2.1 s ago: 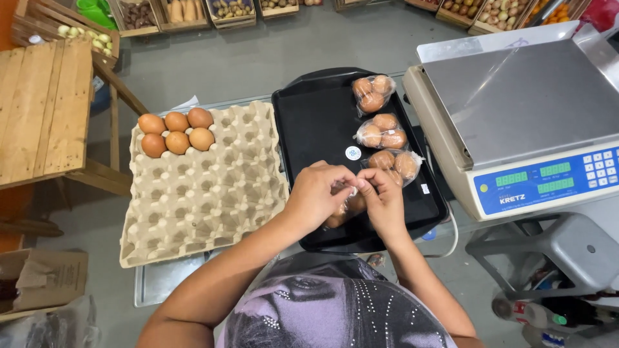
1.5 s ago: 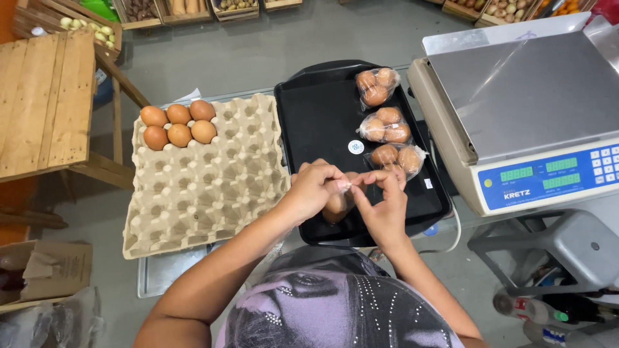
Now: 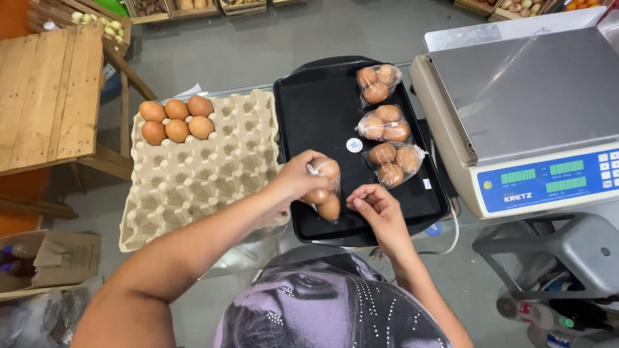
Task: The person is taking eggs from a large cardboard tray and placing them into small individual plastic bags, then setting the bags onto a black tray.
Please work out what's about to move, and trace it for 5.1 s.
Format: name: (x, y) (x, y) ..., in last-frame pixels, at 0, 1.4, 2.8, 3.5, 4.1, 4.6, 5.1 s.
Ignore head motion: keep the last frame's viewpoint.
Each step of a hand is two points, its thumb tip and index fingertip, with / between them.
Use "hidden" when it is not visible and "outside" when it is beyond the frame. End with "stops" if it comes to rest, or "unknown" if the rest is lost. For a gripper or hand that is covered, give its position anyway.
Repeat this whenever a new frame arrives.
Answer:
plastic bag of four eggs: (323, 189) (339, 92) stops
small clear plastic bag: hidden hidden (314, 216) (359, 243) (345, 215) (351, 198) (334, 188)
left hand: (332, 183)/(327, 158) (295, 174)/(296, 163) (296, 166)/(306, 186) (337, 198)/(330, 222) (326, 241)/(309, 235) (321, 222)/(325, 202) (271, 140)/(272, 133)
right hand: (356, 199)/(354, 194) (357, 208)/(357, 204) (355, 176)/(351, 195) (382, 263)/(371, 245) (365, 231)/(365, 224) (371, 228)/(364, 206) (352, 205)/(348, 191)

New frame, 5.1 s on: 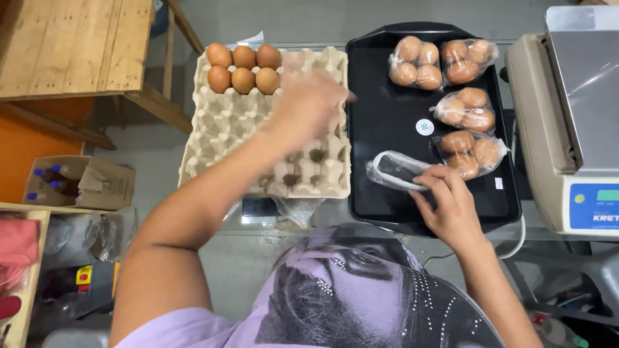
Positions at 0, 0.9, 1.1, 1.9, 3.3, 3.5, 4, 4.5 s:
small clear plastic bag: (399, 171) (412, 185) (409, 188) (396, 184) (390, 183) (389, 183) (388, 182) (400, 185)
light brown egg: (267, 80) (397, 174) (403, 182) (400, 187) (400, 187) (400, 187) (400, 187) hidden
dark brown egg: (268, 57) (268, 57) (268, 57) (274, 57) (379, 181) (379, 181) (379, 181) hidden
brown egg: (243, 80) (243, 80) (243, 80) (243, 80) (243, 80) (245, 80) (249, 78) (389, 176)
left hand: (336, 108)/(340, 99) (399, 192)/(397, 163) (403, 197)/(398, 173) (267, 55)/(269, 58) (357, 168)/(393, 129) (238, 96)/(261, 74) (239, 92)/(237, 74) (388, 194)/(391, 165)
right hand: (413, 193)/(415, 178) (402, 201)/(431, 157) (400, 206)/(427, 161) (400, 205)/(421, 164) (398, 205)/(420, 162) (398, 204)/(421, 163) (395, 201)/(420, 161) (395, 206)/(414, 169)

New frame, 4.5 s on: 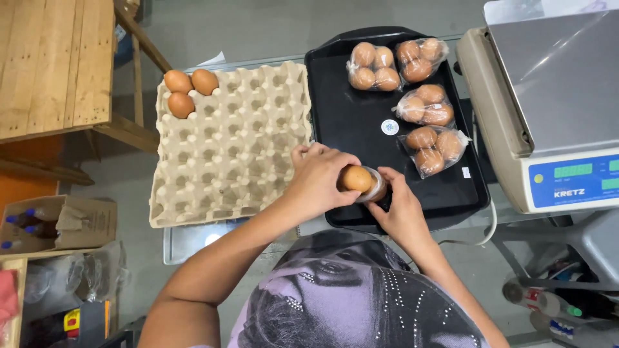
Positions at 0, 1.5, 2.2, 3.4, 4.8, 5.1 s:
small clear plastic bag: (369, 186) (381, 183) (385, 190) (368, 204) (381, 197) (383, 199)
left hand: (358, 197)/(357, 168) (375, 170)/(372, 164) (388, 183)/(379, 175) (349, 203)/(345, 214) (381, 185)/(372, 180) (385, 179)/(385, 179)
right hand: (368, 207)/(381, 169) (394, 193)/(403, 191) (405, 200)/(414, 196) (376, 212)/(393, 208) (389, 170)/(388, 170) (390, 172)/(390, 174)

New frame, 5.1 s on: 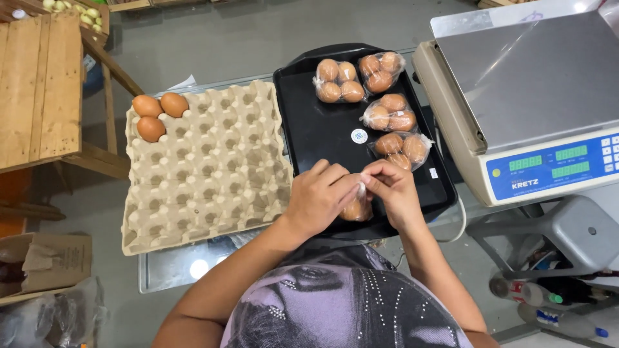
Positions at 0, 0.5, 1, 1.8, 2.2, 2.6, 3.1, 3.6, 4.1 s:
small clear plastic bag: (356, 203) (347, 203) (346, 203) (354, 192) (350, 206) (355, 206) (348, 205) (345, 188) (360, 189)
left hand: (355, 183)/(355, 183) (357, 190)/(356, 192) (351, 179)/(358, 183) (366, 165)/(364, 166) (366, 184)/(361, 176) (361, 179)/(361, 181) (354, 182)/(349, 186) (350, 177)/(353, 177) (355, 175)/(353, 178)
right hand: (362, 177)/(361, 178) (355, 194)/(360, 188) (355, 185)/(364, 182) (364, 188)/(364, 192) (365, 174)/(363, 176) (363, 173)/(359, 174) (355, 185)/(366, 182) (347, 188)/(355, 178) (381, 171)/(382, 174)

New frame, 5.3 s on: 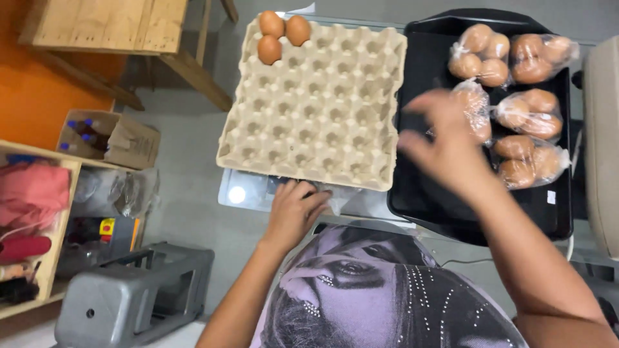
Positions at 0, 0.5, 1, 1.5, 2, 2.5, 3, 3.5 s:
small clear plastic bag: hidden (347, 216) (475, 222) (463, 235) (516, 254) (455, 188) (441, 185) (445, 180)
brown egg: (297, 30) (297, 30) (297, 30) (297, 30) (297, 30) (297, 30) (297, 30) (326, 22)
left hand: (326, 208)/(328, 198) (337, 177)/(344, 175) (481, 174)/(474, 174) (491, 221)/(480, 223) (502, 246)/(480, 252) (430, 190)/(424, 182) (353, 64)/(361, 59) (328, 40)/(326, 5)
right hand: (402, 140)/(410, 107) (366, 168)/(362, 150) (505, 184)/(510, 166) (566, 198)/(532, 205) (596, 276)/(544, 281) (459, 221)/(471, 211) (457, 204)/(460, 195) (456, 201)/(460, 190)

